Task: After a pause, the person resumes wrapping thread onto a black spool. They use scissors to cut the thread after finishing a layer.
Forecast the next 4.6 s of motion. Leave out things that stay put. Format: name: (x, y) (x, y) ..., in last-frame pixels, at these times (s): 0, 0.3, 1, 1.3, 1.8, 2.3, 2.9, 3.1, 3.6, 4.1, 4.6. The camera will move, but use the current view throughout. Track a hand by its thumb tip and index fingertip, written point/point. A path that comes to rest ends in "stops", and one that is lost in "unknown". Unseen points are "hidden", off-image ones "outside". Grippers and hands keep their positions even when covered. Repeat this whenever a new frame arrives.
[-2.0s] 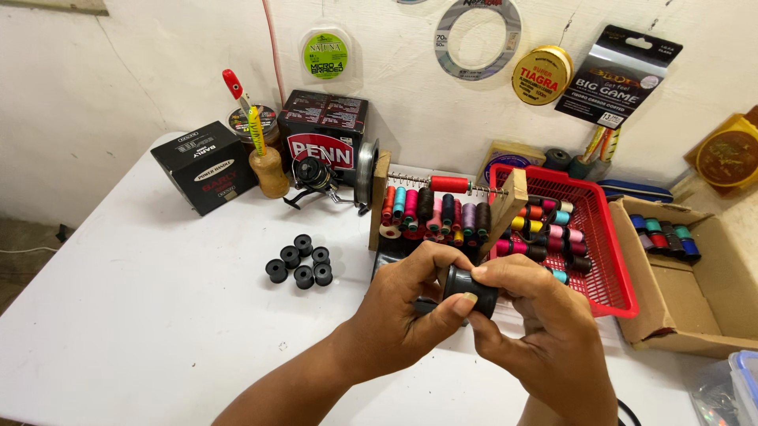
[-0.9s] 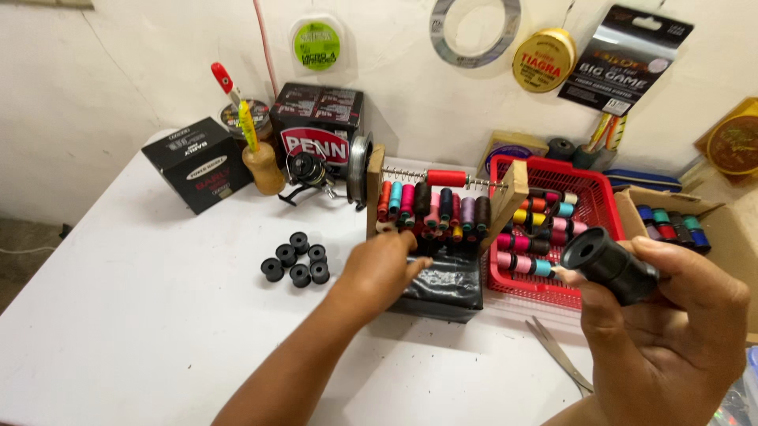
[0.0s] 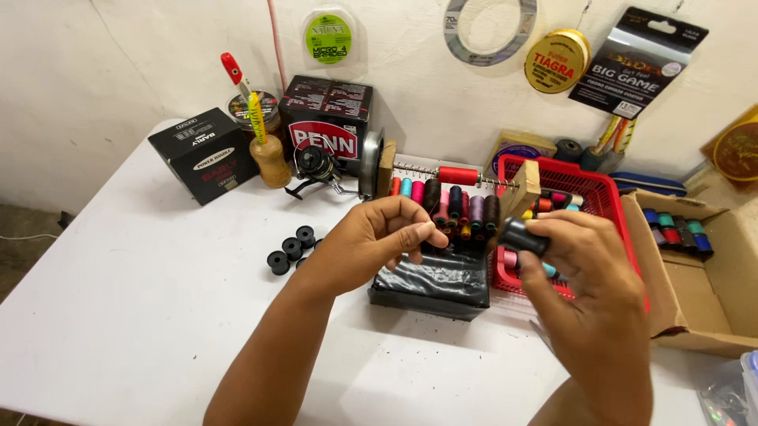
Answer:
black plastic spool: (523, 238) (469, 241) (431, 246) (428, 249) (429, 256) (466, 233) (462, 232) (460, 231) (461, 241) stops
left hand: (429, 226)/(426, 232) (416, 213)/(418, 220) (419, 209)/(418, 214) (420, 209)/(420, 212) (414, 197)/(421, 203) (449, 247)/(454, 228) (457, 252)/(460, 214) (456, 254)/(459, 213) (455, 263)/(461, 223) (456, 270)/(462, 230) (452, 266)/(458, 225)
right hand: (525, 256)/(530, 227) (476, 260)/(474, 232) (451, 254)/(433, 236) (428, 265)/(425, 244) (436, 253)/(434, 254) (486, 225)/(482, 223) (486, 232)/(468, 219) (479, 240)/(466, 216) (469, 257)/(463, 228) stops

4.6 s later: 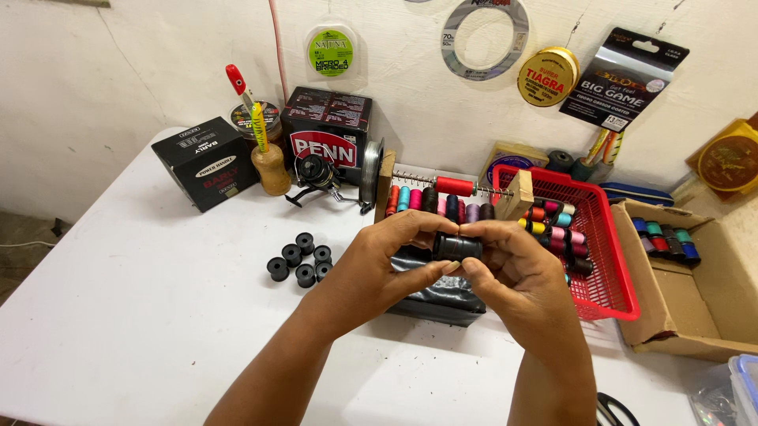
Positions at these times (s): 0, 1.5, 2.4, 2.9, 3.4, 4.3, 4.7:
black plastic spool: (457, 247) (458, 248) (462, 245) (495, 243) (478, 245) (475, 248) (470, 246)
left hand: (450, 270)/(457, 231) (441, 286)/(465, 211) (452, 266)/(462, 247) (440, 249)/(454, 227) (453, 270)/(475, 214) (439, 255)/(470, 214) (443, 260)/(479, 213)
right hand: (468, 263)/(464, 233) (468, 270)/(464, 242) (469, 266)/(470, 241) (509, 257)/(508, 233) (492, 259)/(491, 238) (490, 266)/(491, 244) (483, 260)/(484, 239)

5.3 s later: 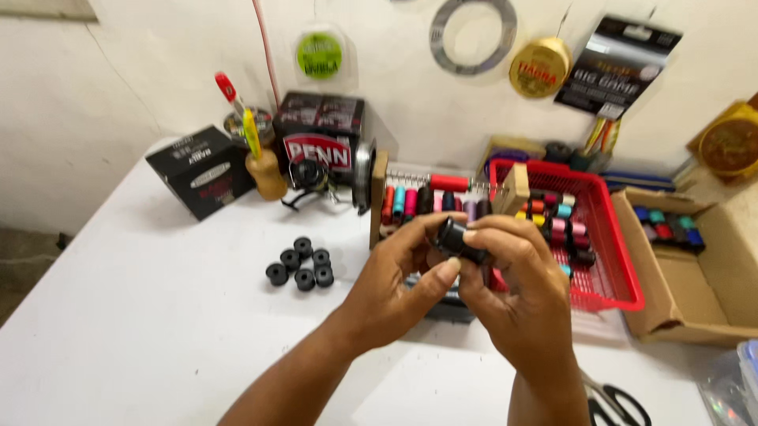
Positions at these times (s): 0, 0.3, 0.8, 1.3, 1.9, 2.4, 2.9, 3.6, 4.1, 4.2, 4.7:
black plastic spool: (461, 241) (460, 243) (457, 245) (455, 243) (461, 244) (504, 239) (509, 236) (471, 244) (449, 253) (452, 252) (461, 253)
left hand: (452, 264)/(467, 223) (450, 262)/(463, 226) (451, 263)/(460, 220) (451, 260)/(459, 221) (439, 255)/(457, 221) (429, 242)/(456, 216) (472, 278)/(480, 269) (452, 278)/(453, 270) (427, 263)/(421, 263) (430, 261)/(421, 263) (447, 274)/(437, 277)
right hand: (461, 261)/(469, 239) (461, 264)/(469, 240) (465, 267)/(470, 242) (457, 263)/(462, 240) (459, 262)/(472, 240) (507, 259)/(522, 236) (516, 251)/(528, 230) (471, 261)/(478, 237) (449, 270)/(450, 250) (453, 269)/(455, 250) (458, 271)/(462, 250)

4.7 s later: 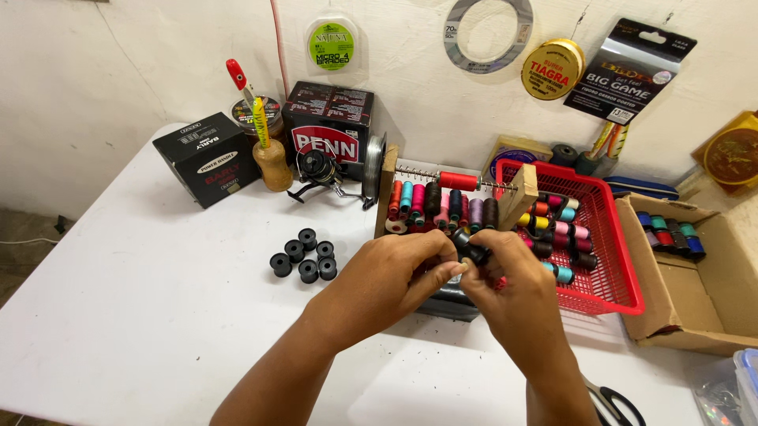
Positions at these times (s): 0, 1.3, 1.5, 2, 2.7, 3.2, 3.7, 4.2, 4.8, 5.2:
black plastic spool: (469, 247) (437, 286) (445, 282) (531, 268) (511, 244) (467, 285) (431, 296) (469, 287) (532, 244) (478, 260)
left hand: (456, 267)/(445, 270) (447, 257)/(458, 258) (449, 263)/(463, 263) (461, 278)/(471, 247) (475, 349)/(478, 332) (457, 274)/(451, 272) (440, 236)/(438, 247) (461, 270)/(461, 278) (471, 336)/(470, 327) (467, 307)/(461, 304)
right hand: (465, 265)/(470, 244) (440, 305)/(441, 282) (447, 303)/(449, 278) (526, 290)/(554, 267) (511, 263)/(520, 240) (447, 288)/(450, 266) (433, 317)/(434, 294) (468, 311)/(487, 285) (529, 263)/(544, 241) (473, 279)/(479, 256)

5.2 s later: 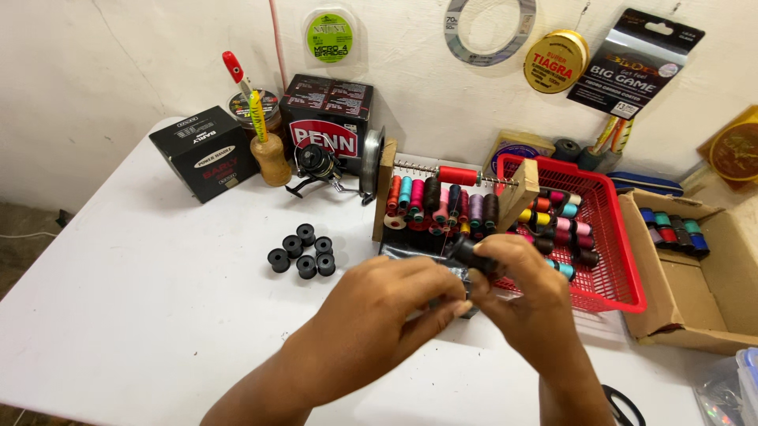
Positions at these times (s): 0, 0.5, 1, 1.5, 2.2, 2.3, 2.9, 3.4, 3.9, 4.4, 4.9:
black plastic spool: (476, 257) (434, 292) (436, 300) (451, 294) (499, 251) (483, 257) (434, 301) (503, 263) (484, 249) (507, 307) (524, 322)
left hand: (464, 305)/(458, 301) (443, 243)/(438, 249) (451, 255)/(446, 265) (458, 264)/(455, 273) (468, 310)/(465, 304) (463, 303)/(459, 296) (443, 267)/(439, 276) (477, 275)/(489, 268) (482, 259)/(478, 247) (500, 305)/(500, 295) (516, 325)/(518, 311)
right hand: (472, 275)/(477, 252) (434, 307)/(433, 288) (443, 322)/(444, 298) (453, 316)/(464, 286) (495, 272)/(505, 247) (483, 276)/(489, 252) (440, 322)/(440, 299) (499, 280)/(518, 262) (482, 271)/(500, 257) (535, 367)/(492, 275) (592, 401)/(509, 302)

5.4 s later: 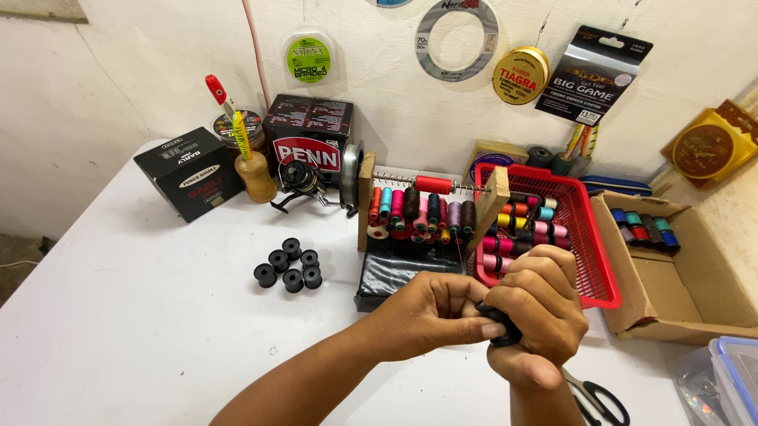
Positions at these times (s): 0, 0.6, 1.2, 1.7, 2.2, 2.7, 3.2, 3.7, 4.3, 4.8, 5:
black plastic spool: (499, 324) (504, 328) (469, 264) (527, 242) (554, 234) (475, 260) (445, 298) (479, 316) (563, 245) (512, 237) (486, 243)
strand of red thread: (462, 258) (461, 257) hidden hidden hidden hidden (416, 255) (450, 268) (421, 268) (438, 314) (428, 303)
left hand: (494, 332)/(499, 318) (498, 336)/(499, 320) (463, 280)/(468, 251) (465, 288)/(465, 262) (441, 286)/(440, 275) (428, 293)/(420, 290) (409, 243)/(407, 242) (438, 256)/(432, 260) (458, 352)/(455, 284) (434, 350)/(427, 343) (422, 331)/(420, 328)
right hand: (549, 387)/(488, 308) (555, 371)/(490, 313) (469, 290)/(484, 248) (533, 268)/(540, 230) (559, 258)/(568, 222) (484, 283)/(477, 251) (455, 321)/(444, 289) (491, 346)/(498, 312) (570, 264)/(596, 246) (518, 254)/(530, 235) (488, 264)/(495, 240)

